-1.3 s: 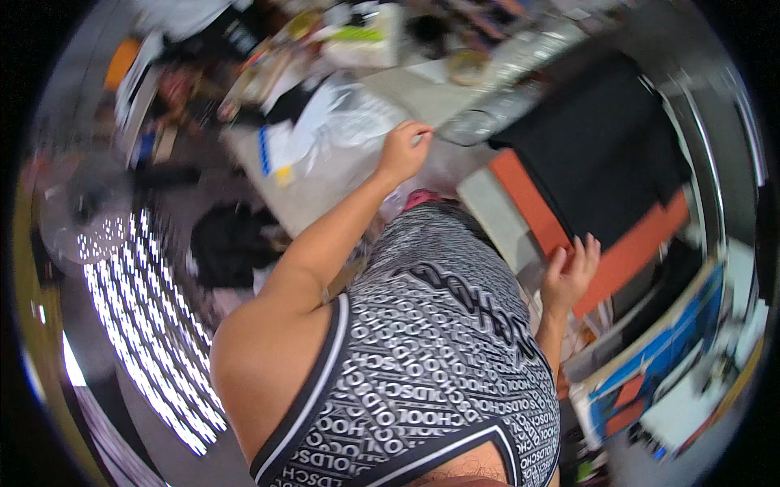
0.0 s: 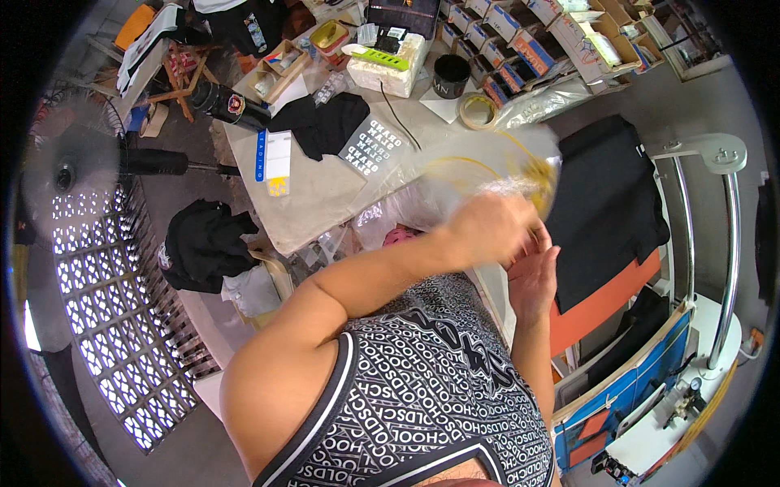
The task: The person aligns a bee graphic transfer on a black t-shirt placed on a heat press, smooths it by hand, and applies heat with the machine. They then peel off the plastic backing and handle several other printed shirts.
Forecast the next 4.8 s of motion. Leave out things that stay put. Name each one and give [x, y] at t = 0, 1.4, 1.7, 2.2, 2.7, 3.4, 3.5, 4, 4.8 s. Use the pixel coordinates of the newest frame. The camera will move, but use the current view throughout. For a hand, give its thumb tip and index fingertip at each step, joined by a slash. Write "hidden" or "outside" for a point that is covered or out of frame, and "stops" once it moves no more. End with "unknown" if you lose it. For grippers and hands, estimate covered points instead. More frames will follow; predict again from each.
bee graphic transfer sheet: [494, 177] [543, 243] [544, 241] [587, 202] [577, 202] [581, 209] stops
left hand: [520, 237]/[519, 222] [396, 11]/outside [477, 145]/[477, 122] [554, 226]/[571, 221] [538, 226]/[560, 221] [540, 231]/[560, 225] [542, 233]/[561, 227] [543, 239]/[563, 233] [598, 246]/[614, 238]
right hand: [554, 243]/[532, 219] [573, 279]/[569, 278] [572, 274]/[570, 271] [609, 250]/[613, 245] [544, 293]/[561, 286] [548, 294]/[561, 287] [578, 286]/[586, 278] [606, 245]/[622, 235] [609, 248]/[623, 233]

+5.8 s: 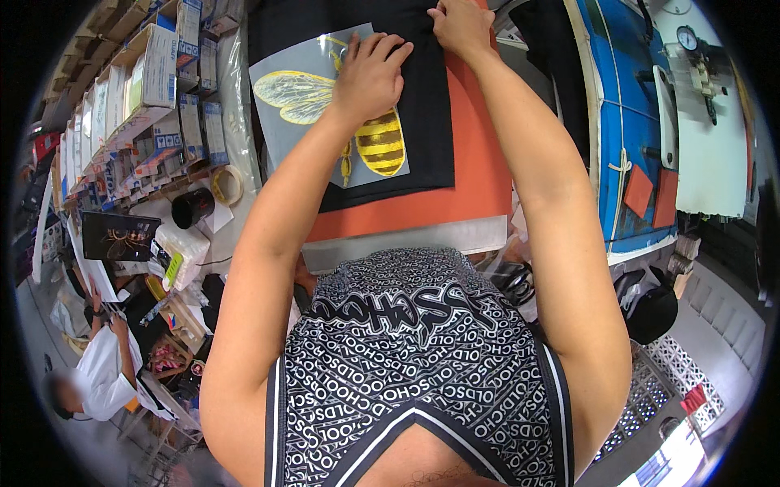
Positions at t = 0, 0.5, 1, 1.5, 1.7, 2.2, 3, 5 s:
bee graphic transfer sheet: [331, 107] [330, 108] [330, 108] [328, 106] [327, 105] [332, 107] [351, 94] [348, 93]
left hand: [396, 69]/[411, 45] [405, 60]/[419, 38] [407, 69]/[416, 49] [416, 125]/[426, 105] [416, 164]/[429, 146] [363, 134]/[357, 104] [397, 128]/[389, 98] [350, 153]/[343, 138]
right hand: [430, 14]/[444, 13] [425, 50]/[420, 35] [437, 56]/[423, 34] [433, 49]/[423, 29] [431, 49]/[420, 29] [436, 198]/[426, 174] [450, 192]/[441, 165] [465, 181]/[456, 155]

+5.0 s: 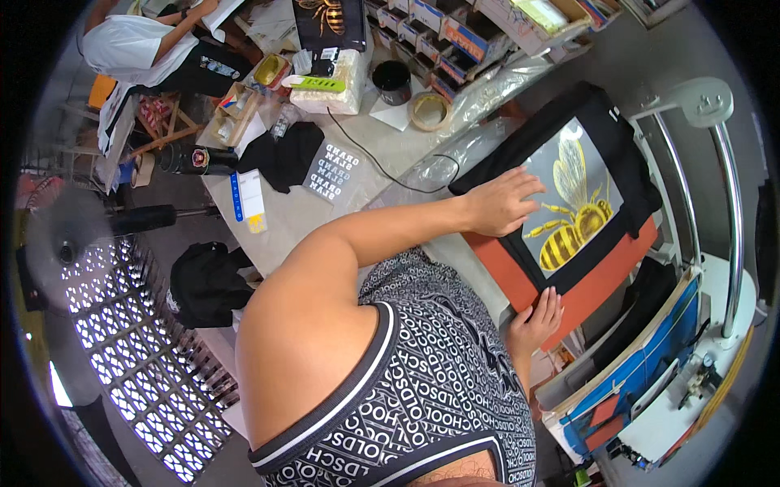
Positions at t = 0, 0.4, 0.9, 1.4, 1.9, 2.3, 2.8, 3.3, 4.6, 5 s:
bee graphic transfer sheet: [570, 198] [558, 189] [558, 181] [559, 189] [561, 188] [560, 188] [558, 180] [556, 182] [564, 190] [555, 183]
left hand: [522, 219]/[534, 209] [518, 210]/[535, 196] [516, 204]/[535, 189] [518, 209]/[537, 195] [517, 214]/[536, 198] [533, 208]/[549, 196] [596, 208]/[615, 204] [595, 208]/[613, 198] [589, 217]/[601, 205] [587, 206]/[601, 196]
right hand: [532, 308]/[547, 291] [527, 292]/[543, 275] [525, 285]/[543, 274] [525, 288]/[543, 276] [565, 268]/[577, 261] [575, 233]/[589, 223] [574, 232]/[590, 221] [572, 234]/[588, 222] [582, 240]/[593, 227] [537, 278]/[549, 267]

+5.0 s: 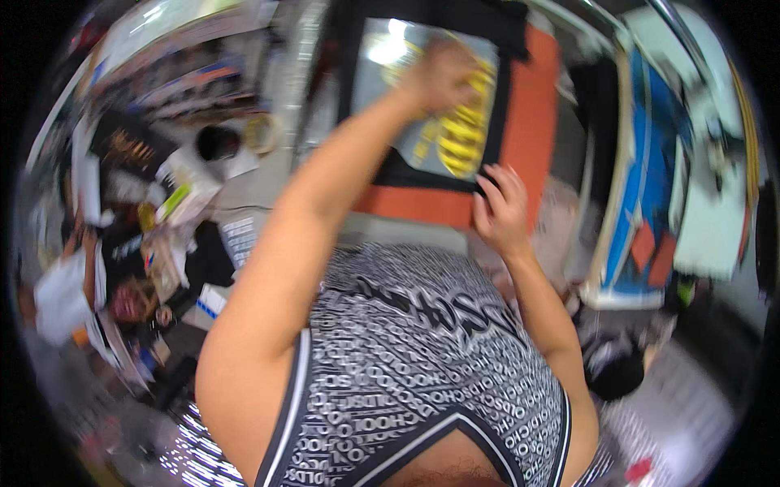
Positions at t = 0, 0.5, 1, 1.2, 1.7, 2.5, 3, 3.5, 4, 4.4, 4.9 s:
bee graphic transfer sheet: [427, 100] [428, 95] [432, 94] [433, 93] [433, 89] [430, 85] [431, 82] [432, 85] [428, 90] stops
left hand: [473, 91]/[478, 71] [468, 80]/[481, 58] [468, 78]/[475, 57] [468, 77]/[475, 55] [467, 76]/[476, 55] [465, 78]/[471, 55] [465, 77]/[476, 53] [429, 47]/[433, 29] [365, 146]/[374, 134] [369, 144]/[381, 125] [372, 144]/[380, 125]
right hand: [480, 197]/[482, 180] [465, 206]/[471, 184] [464, 204]/[469, 172] [463, 204]/[470, 172] [459, 187]/[468, 161] [460, 188]/[469, 162] [460, 189]/[469, 162] [465, 182]/[472, 161] [471, 184]/[479, 164] [455, 199]/[466, 168] [455, 197]/[466, 165]

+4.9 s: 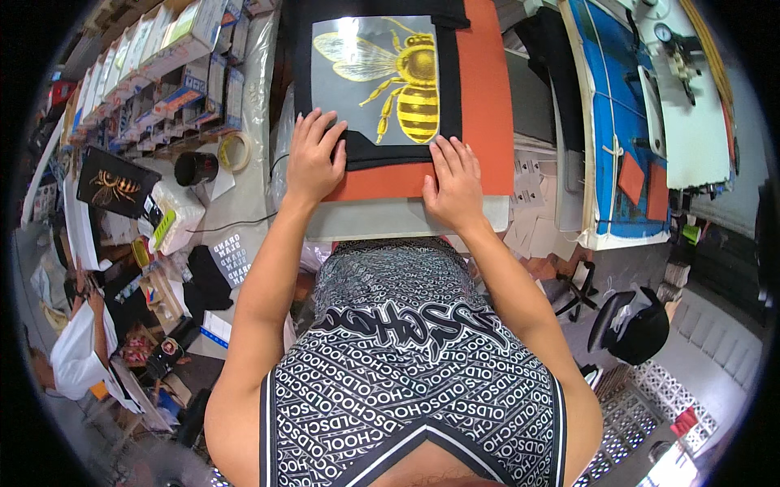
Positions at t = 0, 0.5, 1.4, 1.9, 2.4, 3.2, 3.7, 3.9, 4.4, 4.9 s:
blue and white heat press head: [652, 124] [652, 124] [652, 124] [653, 115] [649, 105] [656, 114] [656, 115] [658, 115] [655, 111] [657, 119]
left hand: [340, 143]/[343, 124] [341, 144]/[344, 124] [368, 140]/[367, 122] [367, 136]/[364, 120] [363, 137]/[361, 121] [342, 134]/[344, 116] stops
right hand: [430, 178]/[434, 145] [433, 178]/[437, 146] [532, 153]/[532, 145] [700, 192]/[697, 198] [681, 179]/[682, 179] stops

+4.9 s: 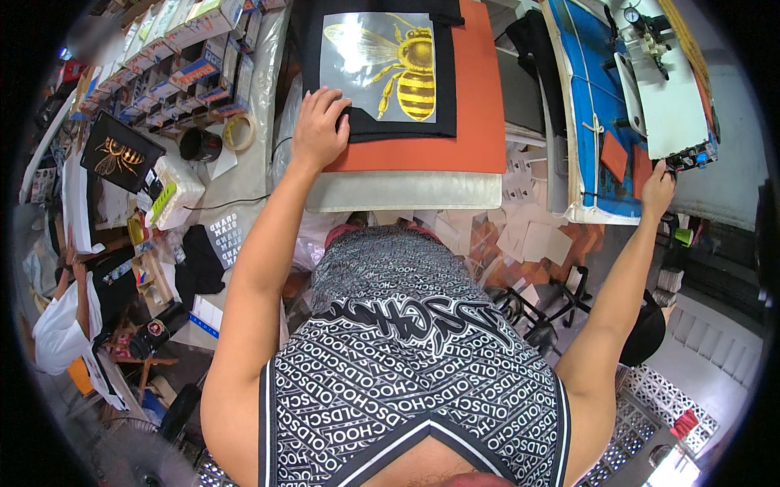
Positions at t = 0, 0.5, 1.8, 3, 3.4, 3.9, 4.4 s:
blue and white heat press head: [631, 103] [631, 103] [487, 56] [163, 120] stops
black Picha Pie t-shirt: hidden hidden hidden [587, 76] [477, 39] [438, 61] [332, 413]
left hand: [344, 117]/[347, 101] [343, 116]/[346, 101] [314, 87]/[322, 79] [507, 223]/[519, 209] [409, 126]/[406, 117] [444, 161]/[433, 147] [386, 486]/[374, 485]
right hand: [660, 160]/[658, 169] [659, 160]/[659, 168] [515, 116]/[615, 83] [615, 130]/[618, 128] [590, 133]/[588, 144] [562, 82]/[568, 78] [327, 342]/[318, 333]

